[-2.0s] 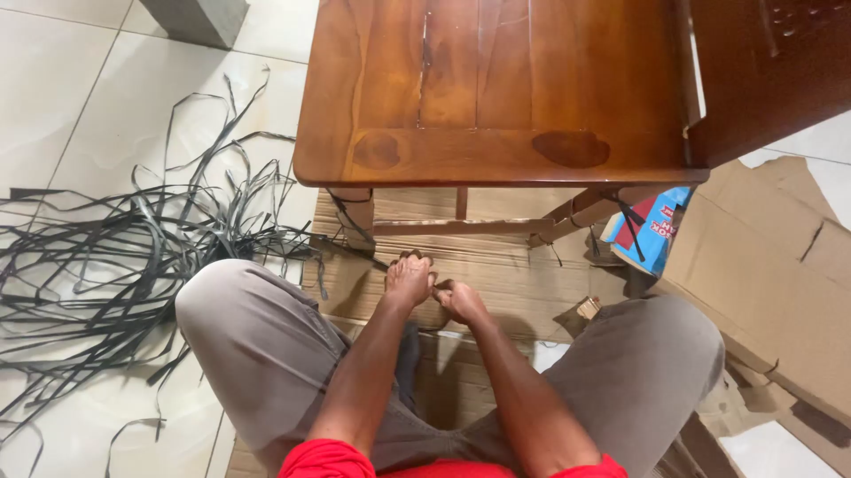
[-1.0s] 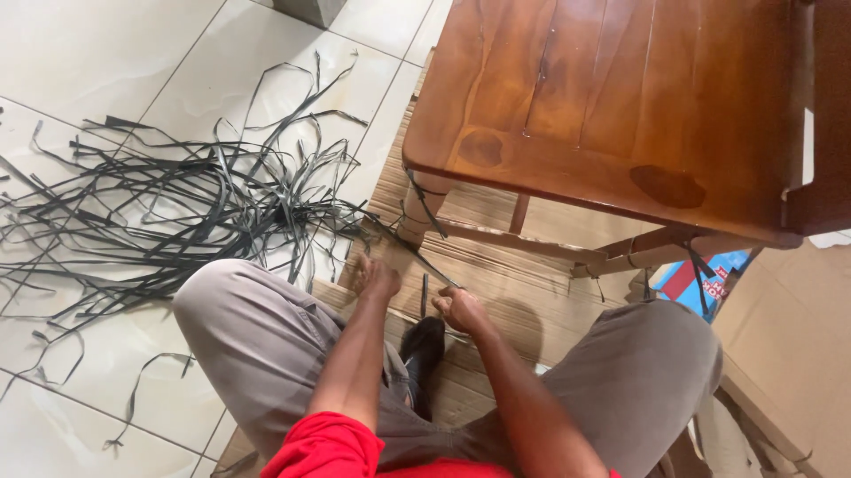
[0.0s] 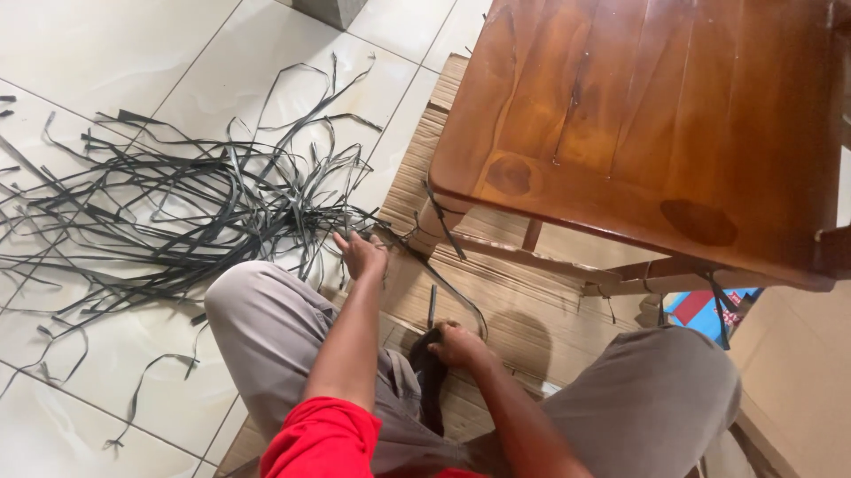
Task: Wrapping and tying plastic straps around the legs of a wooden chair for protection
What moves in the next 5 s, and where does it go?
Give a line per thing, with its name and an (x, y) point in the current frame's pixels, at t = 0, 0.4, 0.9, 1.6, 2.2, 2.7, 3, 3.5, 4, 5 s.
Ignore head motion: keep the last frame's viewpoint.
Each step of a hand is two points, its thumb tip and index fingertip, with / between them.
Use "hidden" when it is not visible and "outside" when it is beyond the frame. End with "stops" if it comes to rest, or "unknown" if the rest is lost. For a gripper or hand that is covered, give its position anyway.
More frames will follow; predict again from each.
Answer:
long wide black plastic strap: (439, 279) (434, 273) (431, 276) (440, 283) (472, 302) (484, 290) stops
thin black plastic strap: hidden hidden (389, 256) (509, 321) (586, 341) (635, 346) (600, 333) (591, 314) (583, 306) (556, 313)
left hand: (373, 240)/(356, 236) (365, 233)/(351, 229) (392, 256)/(392, 257) (503, 326)/(503, 321) (534, 368)/(539, 370) (570, 347)/(568, 337) (593, 314)/(590, 310) (591, 282)/(593, 280) (568, 285)/(578, 259) (570, 291)/(560, 277)
right hand: (431, 348)/(437, 331) (437, 345)/(440, 329) (444, 316)/(445, 312) (522, 295)/(520, 296) (617, 305)/(616, 298) (646, 314)/(647, 308) (589, 319)/(589, 315) (586, 321)/(584, 324) (580, 309)/(579, 317) (598, 268)/(600, 286)

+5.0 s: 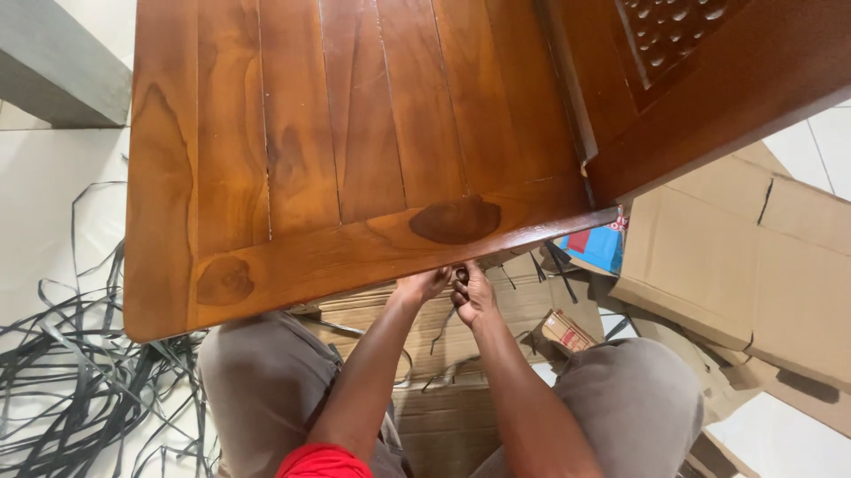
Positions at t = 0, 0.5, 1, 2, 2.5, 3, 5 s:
thin black plastic strap: (447, 312) (449, 316) (449, 318) (457, 271) (464, 267) stops
left hand: (456, 280)/(443, 271) (454, 268)/(444, 258) (430, 266)/(425, 256) (437, 249)/(435, 252) (462, 260)/(448, 260) (429, 244)/(446, 244) (450, 260)/(450, 252)
right hand: (459, 255)/(469, 271) (456, 257)/(464, 275) (453, 261)/(460, 279) (459, 272)/(453, 278) (457, 277)/(461, 264) (459, 271)/(453, 262) (464, 261)/(465, 261)

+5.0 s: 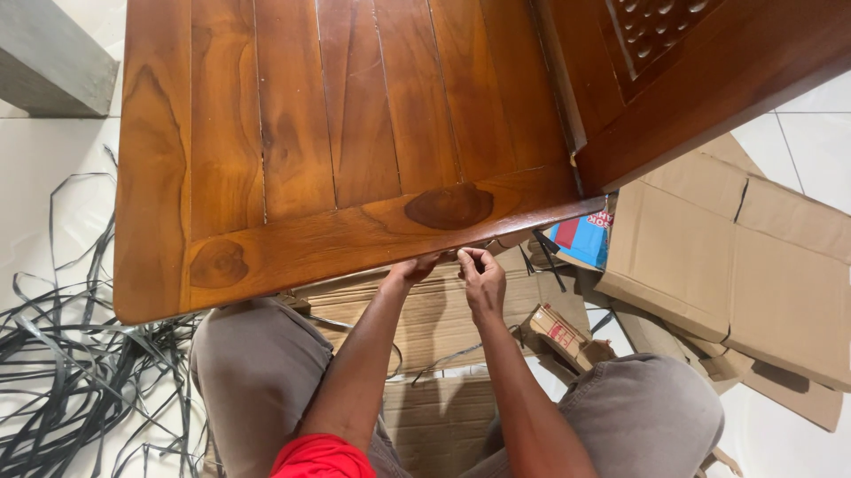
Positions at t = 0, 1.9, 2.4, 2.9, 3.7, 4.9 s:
left hand: (445, 253)/(444, 247) (425, 257)/(439, 243) (418, 257)/(434, 248) (411, 250)/(425, 247) (413, 254)/(433, 256) (437, 257)/(438, 251)

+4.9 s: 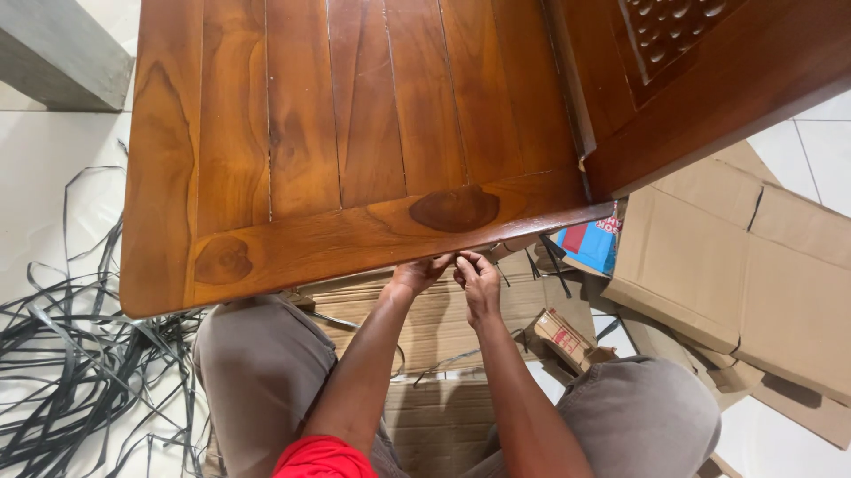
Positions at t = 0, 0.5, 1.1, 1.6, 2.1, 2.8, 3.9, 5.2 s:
thin black plastic strap: (451, 358) (451, 358) (451, 358) (451, 358) (451, 358) (451, 358) (452, 369) (441, 331)
left hand: (444, 256)/(445, 251) (443, 251)/(444, 247) (447, 267)/(447, 260) (450, 263)/(445, 258) (449, 250)/(444, 248) (442, 261)/(436, 236) (439, 343)/(439, 343) (445, 301)/(442, 297)
right hand: (459, 260)/(458, 253) (458, 257)/(460, 251) (453, 265)/(457, 262) (454, 279)/(448, 281) (441, 298)/(441, 305) (452, 318)/(449, 316) (471, 328)/(471, 318) (454, 318)/(453, 321)

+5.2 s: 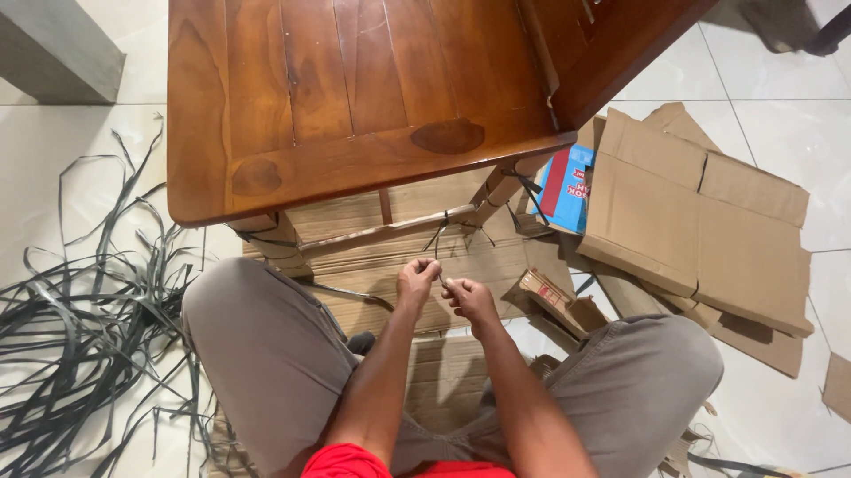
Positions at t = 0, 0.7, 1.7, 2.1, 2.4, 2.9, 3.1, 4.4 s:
thin black plastic strap: (439, 270) (433, 272) (438, 276) (467, 289) (470, 274) (430, 279) (415, 272) (400, 245)
left hand: (439, 265)/(437, 263) (431, 264)/(430, 263) (437, 283)/(436, 281) (468, 330)/(467, 323) (450, 312)/(452, 310) (409, 227)/(406, 214) (401, 240)/(396, 226) (387, 227)/(379, 230)
right hand: (448, 279)/(447, 284) (447, 285)/(449, 290) (445, 296)/(442, 298) (481, 273)/(468, 281) (478, 274)/(470, 279) (429, 282)/(431, 282) (417, 271)/(416, 271) (400, 225)/(408, 234)

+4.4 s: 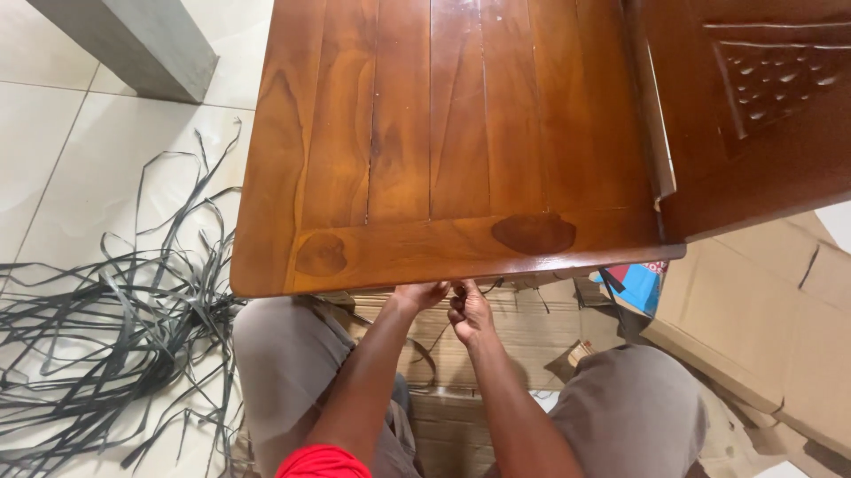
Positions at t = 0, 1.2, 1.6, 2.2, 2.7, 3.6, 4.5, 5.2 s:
thin black plastic strap: (453, 295) (459, 295) (459, 281) (459, 279) (467, 278) (459, 292) (457, 287) (458, 283)
left hand: (439, 266)/(430, 269) (467, 272)/(445, 277) (456, 276)/(457, 276) (457, 279)/(459, 281) (460, 283)/(462, 280) (463, 287)/(460, 285) (458, 281)/(459, 271) (460, 274)/(462, 271)
right hand: (455, 272)/(463, 282) (461, 286)/(455, 299) (462, 291)/(460, 294) (471, 276)/(471, 267) (482, 258)/(482, 254) (450, 303)/(446, 290) (458, 303)/(455, 299) (462, 301)/(467, 303)

